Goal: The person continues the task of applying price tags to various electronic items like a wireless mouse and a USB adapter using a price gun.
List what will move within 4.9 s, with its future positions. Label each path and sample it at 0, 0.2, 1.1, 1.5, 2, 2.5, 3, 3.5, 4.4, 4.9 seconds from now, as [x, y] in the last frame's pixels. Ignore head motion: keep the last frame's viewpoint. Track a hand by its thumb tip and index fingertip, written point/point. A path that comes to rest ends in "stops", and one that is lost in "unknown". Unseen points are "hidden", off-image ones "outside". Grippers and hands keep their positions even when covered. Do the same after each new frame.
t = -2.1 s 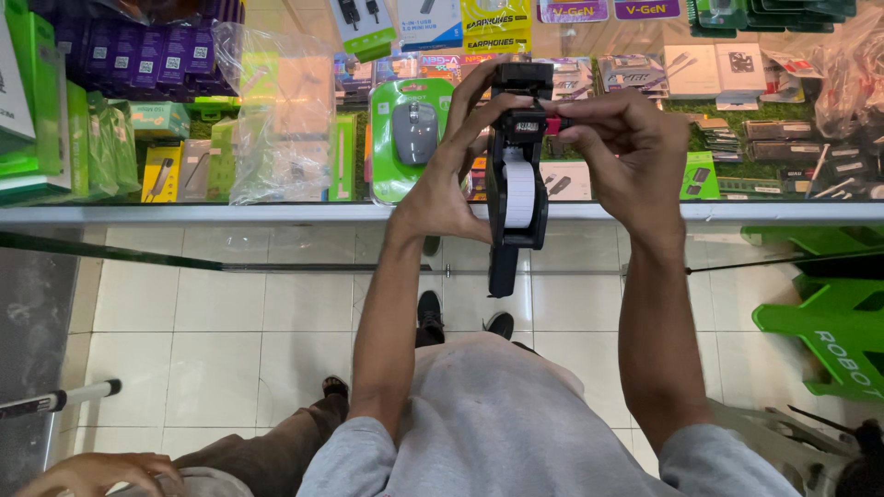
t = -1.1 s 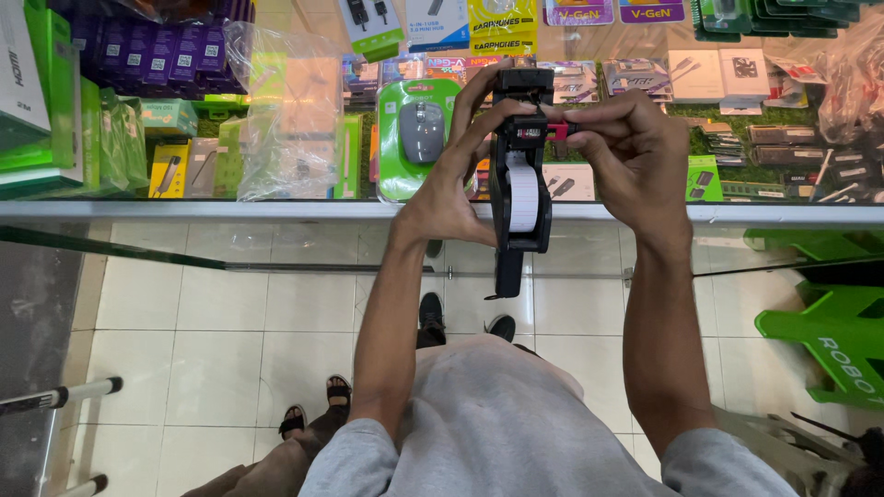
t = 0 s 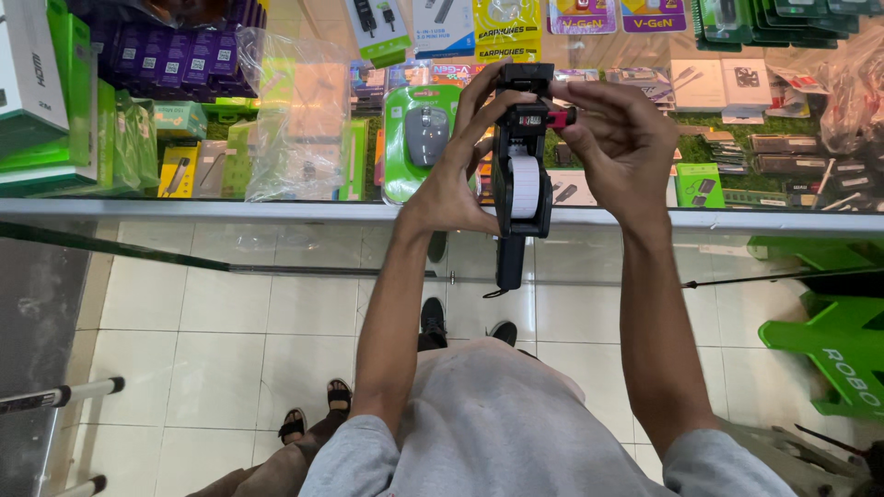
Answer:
black price gun: [524, 168] [526, 167] [527, 160] [530, 147] [541, 114] [545, 116] [541, 131] [566, 142] [612, 111] [615, 120]
left hand: [538, 231]/[534, 109] [540, 232]/[534, 107] [547, 225]/[541, 102] [549, 218]/[528, 87] [567, 176]/[540, 64] [572, 187]/[475, 42] [569, 196]/[473, 59] [484, 110]/[480, 75] [497, 197]/[502, 82] [515, 198]/[485, 94]
right hand: [561, 133]/[576, 97] [563, 128]/[569, 109] [569, 126]/[574, 105] [571, 136]/[560, 79] [515, 196]/[512, 174] [503, 197]/[507, 188] [513, 207]/[521, 215] [540, 214]/[552, 239] [544, 188]/[558, 192] [538, 202]/[539, 178]

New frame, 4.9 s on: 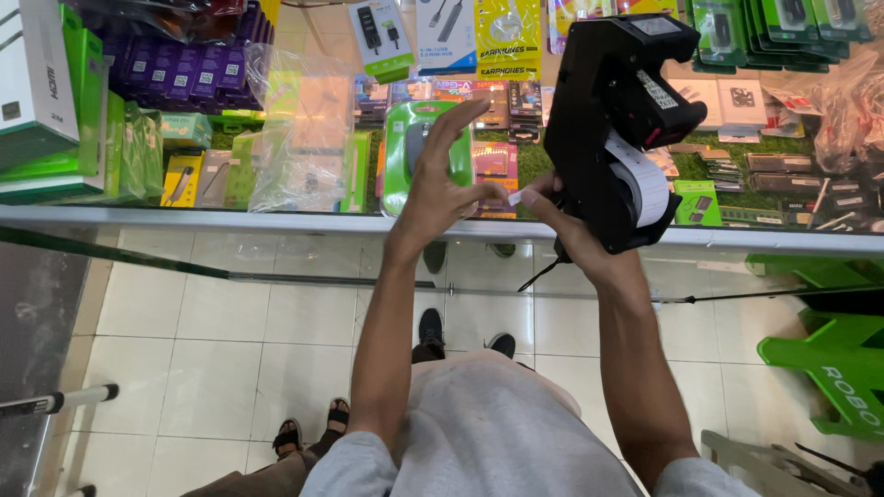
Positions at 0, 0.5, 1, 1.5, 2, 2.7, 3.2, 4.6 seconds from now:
black price gun: [615, 138] [589, 119] [615, 107] [603, 105] [632, 125] [587, 143] [567, 145] [568, 145]
wireless mouse in green package: [417, 155] [432, 158] [489, 183] [492, 193] [492, 189] [456, 182] [454, 181] [441, 240]
clear plastic bag: [300, 145] [300, 145] [300, 145] [300, 145] [300, 145] [300, 145] [300, 145] [362, 132]
small white price sticker: [515, 197] [511, 182] [496, 122] [487, 137] [469, 131] hidden hidden [389, 215]
left hand: [516, 212]/[488, 111] [449, 146]/[368, 119] [452, 150]/[463, 144] [476, 150]/[474, 211] [453, 143]/[460, 199] [413, 149]/[434, 171] [416, 144]/[439, 165] [372, 142]/[372, 116]
right hand: [539, 217]/[540, 193] [519, 178]/[533, 189] [515, 177]/[538, 167] [505, 176]/[525, 172] [546, 189]/[561, 196] [581, 200]/[612, 186] [567, 209]/[606, 181] [492, 241]/[485, 178]

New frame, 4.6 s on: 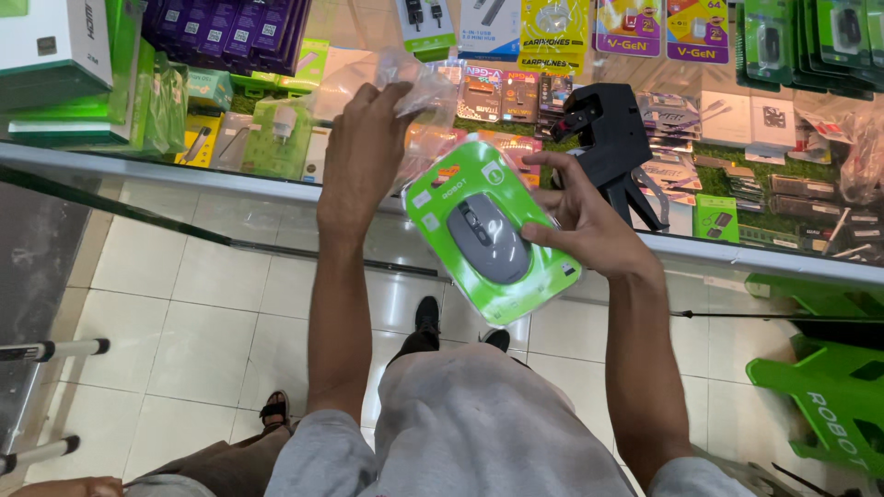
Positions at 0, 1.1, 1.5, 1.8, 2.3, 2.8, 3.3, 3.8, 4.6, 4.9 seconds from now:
wireless mouse in green package: [492, 231] [483, 211] [494, 229] [506, 218] [520, 188] [520, 171] [519, 180] [526, 179] [540, 183] [536, 165]
clear plastic bag: [407, 110] [379, 73] [449, 77] [477, 86] [507, 72] [516, 52] [506, 56] [512, 53] [522, 45] [543, 39]
left hand: [409, 123]/[411, 95] [484, 117]/[494, 89] [516, 134]/[497, 155] [484, 133]/[521, 104] [449, 150]/[479, 105] [469, 155]/[507, 122] [516, 137]/[524, 126] [517, 139]/[524, 99] [569, 145]/[594, 122] [551, 143]/[576, 115]
right hand: [524, 236]/[523, 171] [508, 209]/[517, 138] [512, 246]/[503, 155] [528, 228]/[533, 118] [546, 208]/[589, 86] [553, 176]/[548, 123] [535, 190]/[538, 123] [535, 190]/[538, 131] [547, 174]/[548, 116] [567, 157]/[606, 125]

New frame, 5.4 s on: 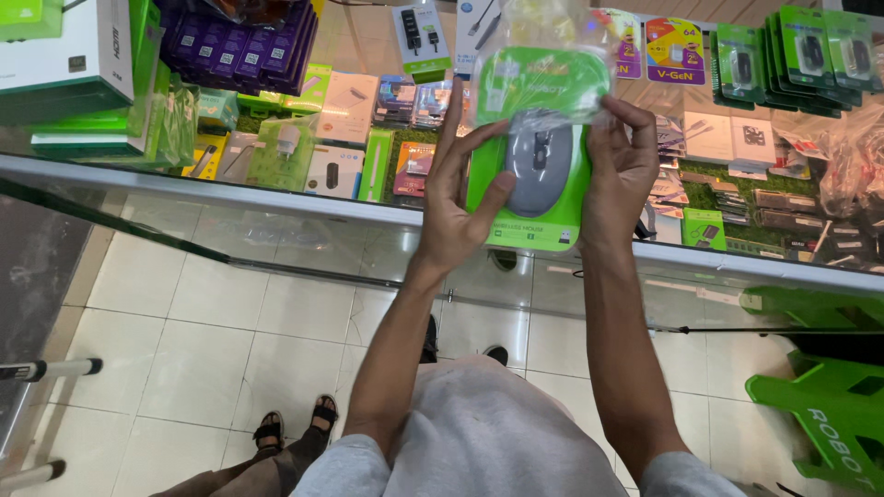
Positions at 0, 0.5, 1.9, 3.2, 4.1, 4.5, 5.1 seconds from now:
wireless mouse in green package: [536, 149] [514, 122] [534, 106] [502, 155] [502, 167] [512, 166] [520, 161]
clear plastic bag: [543, 62] [520, 73] [530, 90] [510, 138] [503, 153] [514, 152] [523, 147]
left hand: [515, 182]/[508, 134] [490, 157]/[439, 109] [479, 149]/[465, 148] [495, 143]/[486, 83] [472, 107]/[468, 47] [477, 91]/[495, 82] [498, 95]/[497, 93]
right hand: [595, 131]/[613, 117] [569, 144]/[577, 136] [558, 165]/[612, 149] [597, 91]/[596, 82] [575, 88]/[562, 78] [601, 71]/[585, 79] [615, 79]/[593, 79]

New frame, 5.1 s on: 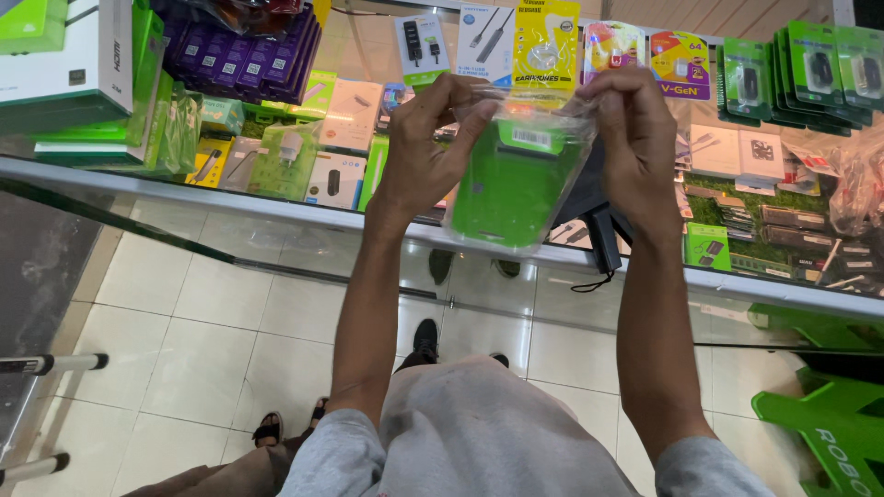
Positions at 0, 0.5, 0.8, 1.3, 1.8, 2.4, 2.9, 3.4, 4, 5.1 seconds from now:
wireless mouse in green package: [515, 179] [490, 186] [491, 188] [494, 180] [502, 162] [517, 141] [498, 161] [494, 169] [525, 214] [529, 123]
clear plastic bag: [518, 166] [495, 168] [496, 172] [496, 168] [502, 153] [517, 138] [498, 157] [494, 163] [536, 219] [535, 116]
left hand: [493, 115]/[492, 111] [490, 108]/[456, 117] [496, 106]/[436, 73] [501, 122]/[502, 98] [469, 116]/[503, 106] [490, 106]/[465, 52] [488, 119]/[477, 96] [471, 101]/[470, 99] [523, 273]/[517, 282] [476, 191]/[464, 172]
right hand: [611, 100]/[589, 98] [540, 144]/[572, 105] [545, 128]/[557, 122] [576, 102]/[557, 88] [546, 125]/[542, 104] [555, 127]/[552, 113] [550, 133]/[545, 111] [533, 140]/[588, 70] [569, 180]/[519, 163] [521, 173]/[545, 128]

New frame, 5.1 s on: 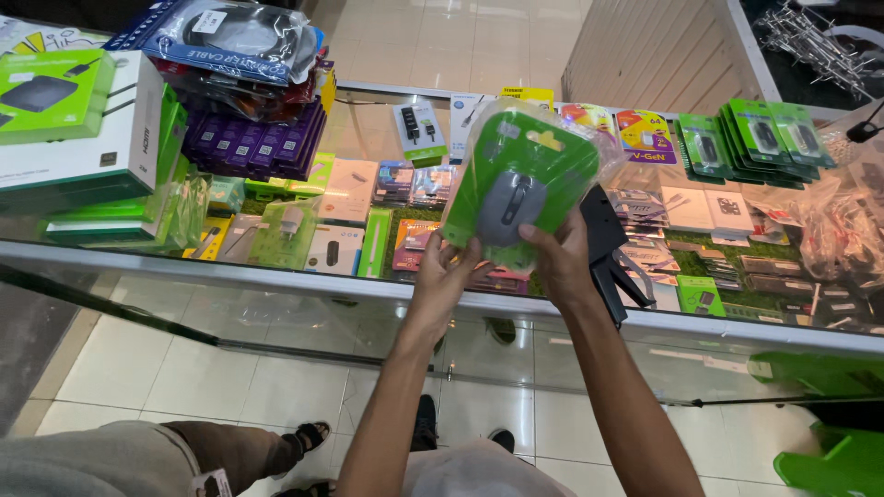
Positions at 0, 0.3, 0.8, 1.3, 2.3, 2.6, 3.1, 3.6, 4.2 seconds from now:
wireless mouse in green package: [522, 186] [485, 206] [313, 249] [273, 240] [266, 243] [275, 240] [296, 218] [287, 211] [284, 211]
clear plastic bag: [528, 179] [488, 202] [317, 255] [273, 246] [266, 249] [275, 243] [290, 223] [276, 215] [272, 217]
white and green USB hub package: [420, 131] [420, 131] [420, 131] [420, 131] [420, 131] [420, 131] [420, 131] [420, 131] [397, 152]
left hand: [477, 250]/[462, 234] [473, 257]/[443, 235] [301, 255]/[267, 259] [221, 271]/[208, 268] [321, 248]/[254, 227] [327, 258]/[266, 224] [324, 267]/[317, 197] [318, 259]/[331, 206] [384, 210]/[384, 176]
right hand: [521, 230]/[539, 189] [518, 220]/[531, 193] [454, 266]/[454, 236] [416, 260]/[412, 239] [442, 250]/[436, 235] [441, 248]/[433, 237] [439, 248]/[431, 237] [405, 182]/[413, 152] [397, 193]/[405, 175]

